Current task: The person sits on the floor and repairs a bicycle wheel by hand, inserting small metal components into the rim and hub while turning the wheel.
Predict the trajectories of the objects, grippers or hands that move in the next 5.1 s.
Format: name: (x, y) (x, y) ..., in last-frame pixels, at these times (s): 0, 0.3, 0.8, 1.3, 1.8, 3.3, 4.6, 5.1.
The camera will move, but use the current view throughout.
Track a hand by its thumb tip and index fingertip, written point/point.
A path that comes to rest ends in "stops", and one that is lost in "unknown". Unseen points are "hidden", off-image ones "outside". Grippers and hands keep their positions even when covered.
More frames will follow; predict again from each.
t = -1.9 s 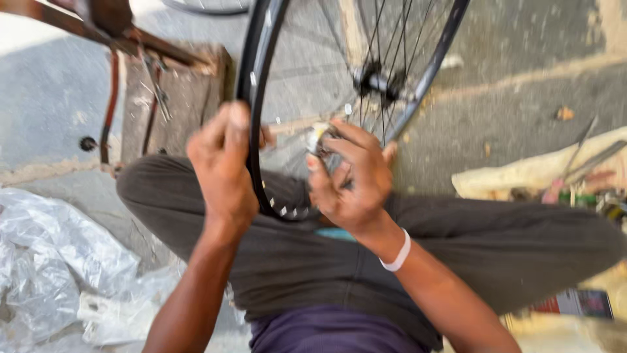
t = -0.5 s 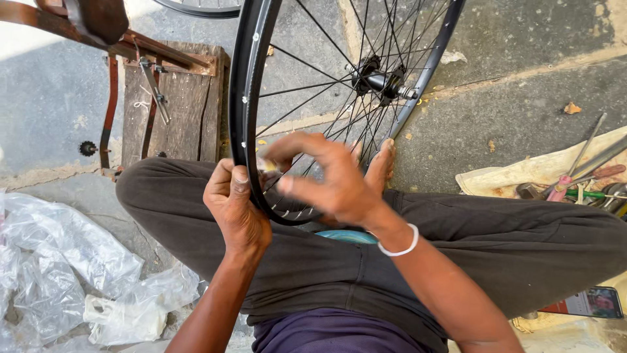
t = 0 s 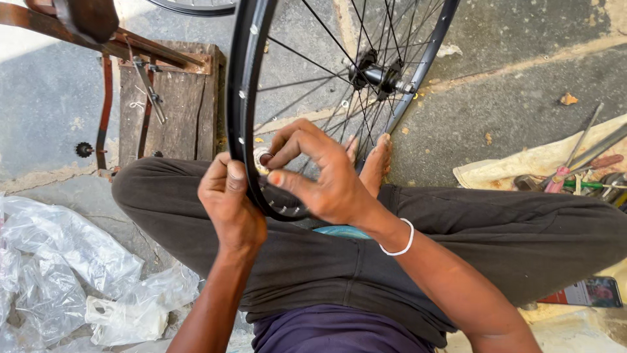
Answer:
black spoked bicycle wheel: (375, 76) (377, 79) (376, 78) (376, 78) (378, 87) (380, 84) (379, 85) (387, 81)
round metal spoke wrench: (265, 161) (271, 161) (271, 167) (268, 160) (259, 135) (254, 138) (321, 114) (281, 148)
left hand: (237, 167)/(250, 163) (246, 169)/(260, 162) (242, 167)/(254, 160) (215, 162)/(248, 156) (225, 141)/(233, 146) (221, 140)/(233, 133) (230, 102)/(254, 131) (249, 150)/(254, 149)
right hand: (273, 181)/(277, 168) (271, 191)/(281, 180) (279, 167)/(278, 152) (274, 177)/(277, 159) (280, 172)/(260, 121) (255, 146)/(253, 101) (307, 136)/(331, 111) (291, 163)/(288, 151)

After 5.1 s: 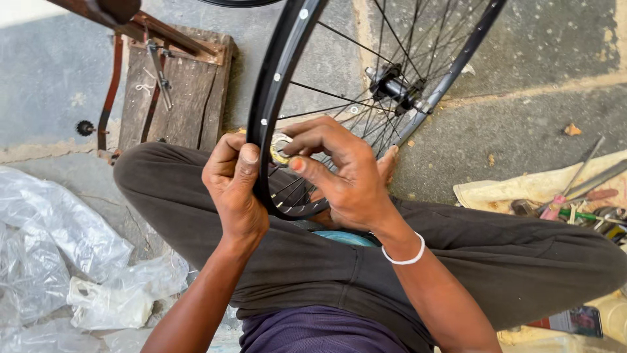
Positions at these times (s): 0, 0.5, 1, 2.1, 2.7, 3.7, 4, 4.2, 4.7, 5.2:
round metal spoke wrench: (282, 149) (276, 154) (273, 151) (269, 148) (266, 153) (264, 166) (266, 159) (263, 163) (268, 156) (269, 159)
left hand: (248, 148)/(253, 146) (240, 149)/(246, 142) (239, 149)/(252, 146) (234, 148)/(242, 142) (208, 129)/(242, 136) (228, 163)/(240, 155) (230, 161)/(240, 152) (229, 160)/(240, 158) (235, 158)/(245, 150) (239, 160)/(249, 148)
right hand: (291, 165)/(289, 152) (275, 169)/(271, 138) (275, 152)/(276, 123) (278, 148)/(265, 117) (261, 171)/(272, 146) (268, 174)/(273, 145) (279, 181)/(285, 160) (273, 195)/(267, 151) (280, 174)/(280, 162) (265, 160)/(277, 147)

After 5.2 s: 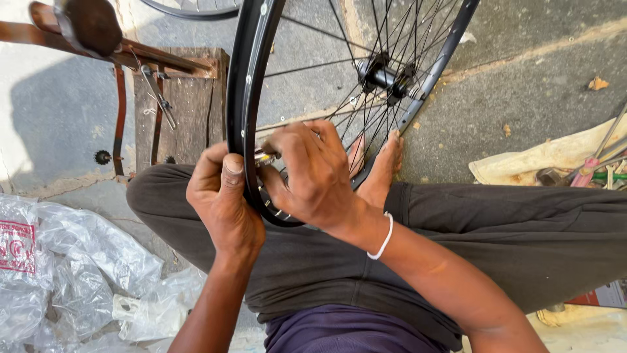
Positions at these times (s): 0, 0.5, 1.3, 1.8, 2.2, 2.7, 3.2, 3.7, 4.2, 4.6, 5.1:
black spoked bicycle wheel: (385, 77) (381, 85) (385, 78) (384, 79) (390, 82) (381, 51) (381, 70) (379, 75) (389, 80) (389, 75) (387, 71)
round metal spoke wrench: (265, 157) (261, 156) (264, 155) (263, 157) (274, 158) (269, 156) (271, 173) (269, 170) (275, 160) (273, 159) (269, 159)
left hand: (234, 160)/(246, 148) (232, 164)/(250, 155) (234, 161)/(246, 150) (234, 156)/(246, 157) (245, 155)/(258, 163) (234, 141)/(253, 157) (239, 165)/(241, 167) (237, 167)/(243, 173) (246, 158)/(250, 155) (245, 164)/(254, 163) (237, 168)/(248, 175)
right hand: (262, 158)/(271, 144) (258, 177)/(269, 166) (278, 157)/(276, 145) (268, 165)/(278, 158) (270, 168)/(276, 145) (284, 170)/(288, 140) (269, 184)/(261, 164) (267, 201)/(258, 167) (286, 172)/(283, 152) (291, 173)/(284, 152) (283, 184)/(259, 132)

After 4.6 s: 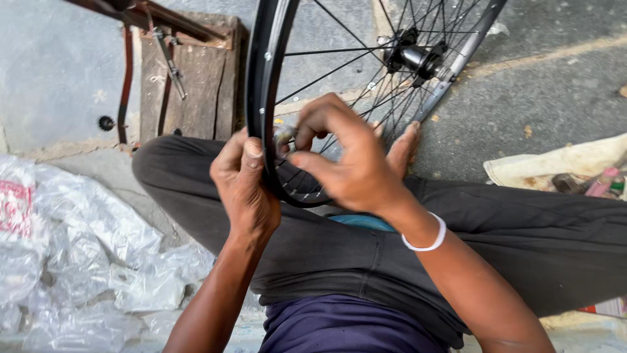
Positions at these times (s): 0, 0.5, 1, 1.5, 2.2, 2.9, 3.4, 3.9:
black spoked bicycle wheel: (411, 56) (410, 51) (410, 64) (416, 51) (411, 65) (409, 70) (412, 67) (419, 69)
round metal spoke wrench: (283, 138) (280, 138) (283, 151) (287, 143) (284, 141) (263, 127) (267, 122) (275, 121)
left hand: (254, 141)/(262, 141) (244, 145)/(254, 154) (251, 145)/(260, 148) (251, 147)/(267, 133) (246, 129)/(264, 130) (222, 119)/(239, 123) (229, 120)/(237, 123) (237, 122)/(249, 109)
right hand: (301, 154)/(295, 131) (292, 165)/(270, 108) (290, 169)/(282, 136) (288, 146)/(294, 133) (293, 141)/(291, 133) (282, 155)/(259, 101) (285, 134)/(281, 117) (288, 119)/(288, 105)

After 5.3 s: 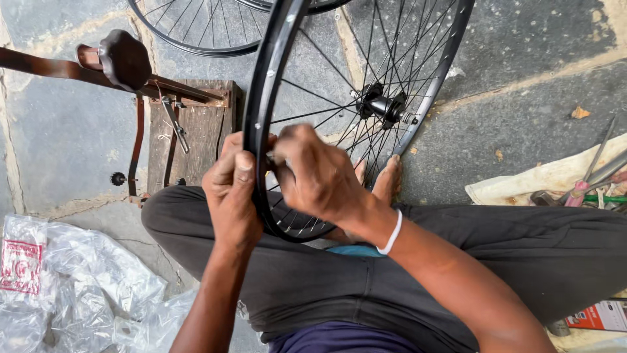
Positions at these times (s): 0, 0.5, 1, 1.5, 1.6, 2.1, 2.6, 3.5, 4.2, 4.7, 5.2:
black spoked bicycle wheel: (380, 105) (367, 116) (375, 105) (368, 106) (370, 106) (366, 106) (372, 105) (372, 108) (375, 107) (371, 106) (370, 103)
round metal spoke wrench: (274, 155) (305, 147) (272, 173) (263, 175) (271, 173) (267, 173) (274, 172) (276, 169) (265, 173) stops
left hand: (246, 156)/(262, 148) (240, 135)/(259, 160) (239, 173)/(244, 170) (233, 177)/(246, 174) (237, 173)/(249, 174) (237, 174)/(246, 174) (247, 181)/(254, 170) (246, 164)/(260, 182) (235, 174)/(245, 174) (241, 178)/(250, 177) (243, 170)/(253, 155)
right hand: (281, 155)/(283, 152) (297, 160)/(313, 134) (280, 185)/(279, 157) (279, 202)/(274, 167) (279, 184)/(276, 161) (283, 197)/(278, 169) (281, 174)/(268, 154) (274, 192)/(280, 169) (280, 194)/(275, 171) (275, 182)/(274, 165) (273, 184)/(279, 171)

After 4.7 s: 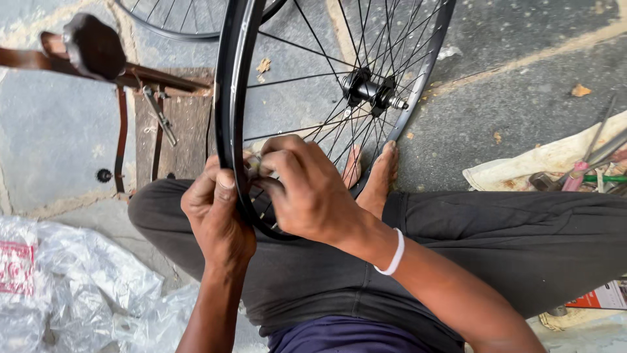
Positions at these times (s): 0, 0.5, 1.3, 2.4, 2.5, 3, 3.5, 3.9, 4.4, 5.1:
round metal spoke wrench: (254, 164) (255, 162) (263, 159) (257, 162) (257, 161) (266, 169) (257, 165) (271, 162) (269, 173) (269, 174)
left hand: (228, 172)/(239, 169) (229, 163)/(241, 147) (235, 160)/(250, 154) (231, 170)/(248, 171) (230, 170)/(248, 167) (235, 170)/(250, 179) (230, 168)/(238, 161) (243, 166)/(250, 169) (235, 172)/(255, 178) (240, 173)/(252, 177)
right hand: (265, 175)/(263, 157) (263, 177)/(268, 164) (275, 159)/(279, 161) (270, 190)/(262, 173) (269, 171)/(264, 155) (263, 188)/(267, 168) (267, 192)/(255, 145) (272, 185)/(276, 165) (278, 191)/(273, 157) (275, 188)/(269, 153)

